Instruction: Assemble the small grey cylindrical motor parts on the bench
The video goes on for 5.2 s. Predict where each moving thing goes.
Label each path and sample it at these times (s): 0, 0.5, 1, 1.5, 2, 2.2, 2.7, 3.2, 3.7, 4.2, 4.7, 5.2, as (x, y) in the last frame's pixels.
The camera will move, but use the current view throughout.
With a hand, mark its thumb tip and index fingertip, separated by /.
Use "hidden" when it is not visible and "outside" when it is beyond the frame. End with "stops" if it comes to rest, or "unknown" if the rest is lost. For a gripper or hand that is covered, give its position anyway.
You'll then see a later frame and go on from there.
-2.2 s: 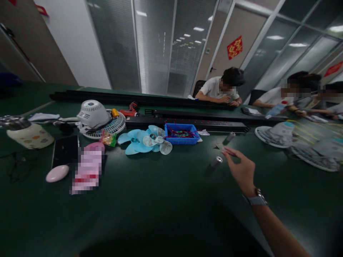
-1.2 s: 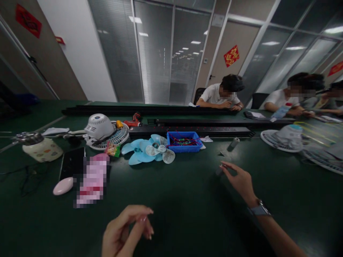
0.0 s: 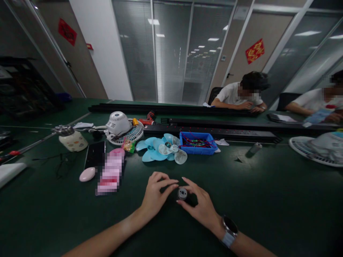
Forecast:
small grey cylindrical motor: (182, 193) (201, 182) (244, 176) (241, 177) (241, 177) (241, 177) (241, 177) (241, 177) (241, 177) (202, 182) (179, 194) (179, 195)
tiny dark motor part: (178, 184) (176, 190) (174, 192) (174, 192) (236, 168) (241, 170) (245, 172) (246, 172) (227, 176) (205, 181) (183, 192) (174, 183)
left hand: (176, 186)/(179, 182) (175, 192)/(178, 188) (169, 184)/(172, 177) (161, 185)/(165, 190) (162, 186)/(166, 191) (162, 186)/(166, 191) (163, 186)/(166, 192) (163, 186)/(167, 192) (163, 186)/(168, 192) (172, 189)/(175, 183) (179, 195)/(183, 189) (172, 185)/(174, 183)
right hand: (181, 202)/(182, 178) (201, 186)/(201, 173) (239, 178)/(244, 167) (174, 197)/(172, 188) (236, 169)/(236, 166) (243, 171)/(243, 169) (246, 173)/(247, 171) (248, 172)/(250, 171) (242, 173)/(246, 172) (199, 187)/(202, 173) (177, 202)/(175, 181) (175, 205)/(176, 181)

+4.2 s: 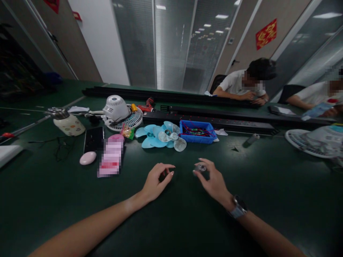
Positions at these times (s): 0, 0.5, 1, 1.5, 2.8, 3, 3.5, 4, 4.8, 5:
small grey cylindrical motor: (200, 168) (178, 178) (178, 179) (224, 165) (240, 166) (240, 166) (240, 166) (240, 166) (185, 173) (177, 180)
tiny dark motor part: (203, 167) (181, 177) (173, 169) hidden (188, 163) (231, 158) (245, 163) (244, 163) (186, 172) (178, 177)
left hand: (171, 174)/(174, 168) (177, 179)/(181, 174) (171, 170)/(173, 168) (171, 171)/(172, 165) (160, 168)/(163, 173) (160, 168)/(163, 173) (160, 168)/(163, 173) (161, 168)/(163, 174) (174, 178)/(177, 169) (176, 181)/(180, 176)
right hand: (197, 172)/(200, 160) (175, 185)/(175, 166) (173, 188)/(175, 166) (218, 168)/(221, 158) (191, 165)/(190, 163) (231, 161)/(231, 158) (247, 164)/(246, 161) (246, 164)/(246, 163) (184, 180)/(183, 168) (177, 185)/(174, 170)

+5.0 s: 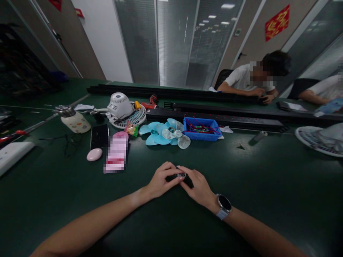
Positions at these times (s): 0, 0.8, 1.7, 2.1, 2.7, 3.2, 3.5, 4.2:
small grey cylindrical motor: (182, 176) (193, 170) (244, 163) (244, 163) (244, 163) (244, 163) (244, 163) (182, 174)
tiny dark motor part: (183, 174) (176, 170) (175, 170) (174, 171) (248, 159) (246, 159) (229, 163) (181, 173)
left hand: (181, 178)/(184, 173) (175, 171)/(177, 168) (163, 164)/(167, 167) (164, 164)/(167, 168) (164, 164)/(167, 168) (164, 164)/(168, 169) (165, 165)/(169, 169) (179, 175)/(182, 170)
right hand: (181, 181)/(178, 167) (194, 175)/(194, 159) (199, 172)/(195, 162) (175, 173)/(174, 170) (250, 160)/(249, 158) (247, 161)/(248, 160) (237, 164)/(246, 158) (181, 181)/(179, 165)

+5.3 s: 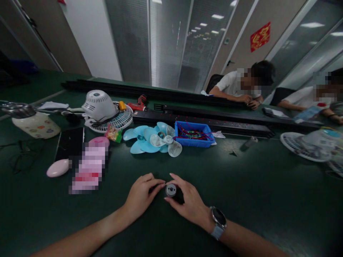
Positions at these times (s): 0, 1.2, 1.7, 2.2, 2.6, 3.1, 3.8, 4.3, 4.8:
small grey cylindrical motor: (171, 190) (243, 177) (243, 177) (243, 177) (243, 177) (243, 177) (202, 180) (174, 189) (174, 190)
tiny dark motor part: (165, 183) (164, 186) (164, 188) (246, 168) (247, 171) (246, 171) (203, 177) (174, 187) (174, 187)
left hand: (162, 185)/(165, 183) (152, 181)/(153, 191) (153, 181)/(152, 192) (154, 182)/(150, 192) (153, 182)/(150, 193) (153, 180)/(150, 192) (153, 181)/(148, 192) (160, 180)/(162, 185) (158, 177)/(157, 189)
right hand: (169, 200)/(171, 175) (199, 184)/(197, 172) (166, 189)/(165, 185) (247, 168)/(245, 166) (250, 171)/(248, 170) (248, 172)/(247, 174) (197, 184)/(202, 170) (169, 197)/(171, 179) (169, 197)/(171, 178)

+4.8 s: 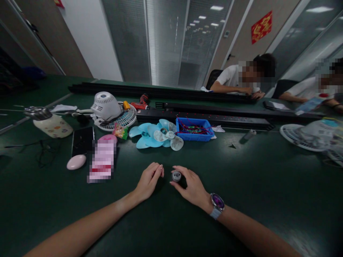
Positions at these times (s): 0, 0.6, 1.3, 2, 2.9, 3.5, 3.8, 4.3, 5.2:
small grey cylindrical motor: (176, 176) (177, 177) (175, 181) (175, 178) (240, 162) stops
tiny dark motor part: (177, 175) (177, 175) (176, 178) (170, 174) (168, 176) (168, 176) (185, 166) (242, 157) (242, 157)
left hand: (162, 166)/(162, 177) (171, 176)/(178, 171) (174, 178)/(176, 176) (167, 175)/(170, 173) (159, 168)/(164, 165) (158, 167)/(164, 166) (158, 168)/(164, 167) (159, 168)/(164, 167) (161, 169)/(165, 168)
right hand: (173, 184)/(173, 168) (174, 183)/(175, 163) (173, 185)/(173, 165) (172, 185)/(172, 165) (236, 162)/(241, 155) (168, 181)/(166, 175) (187, 166)/(186, 165) (244, 157)/(243, 156) (245, 158)/(246, 158)

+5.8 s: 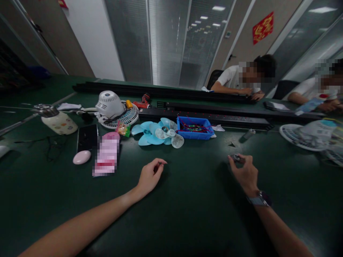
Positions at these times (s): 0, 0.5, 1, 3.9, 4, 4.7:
small grey cylindrical motor: (235, 158) (174, 174) (172, 176) (238, 163) stops
left hand: (163, 165)/(166, 164) (170, 173)/(173, 166) (174, 175)/(175, 174) (161, 163)/(164, 163) (161, 163)/(164, 163) (159, 161)/(163, 161)
right hand: (227, 157)/(236, 154) (171, 179)/(171, 170) (170, 183)/(169, 166) (187, 202)/(181, 180) (177, 184)/(172, 168) (167, 176)/(164, 172)

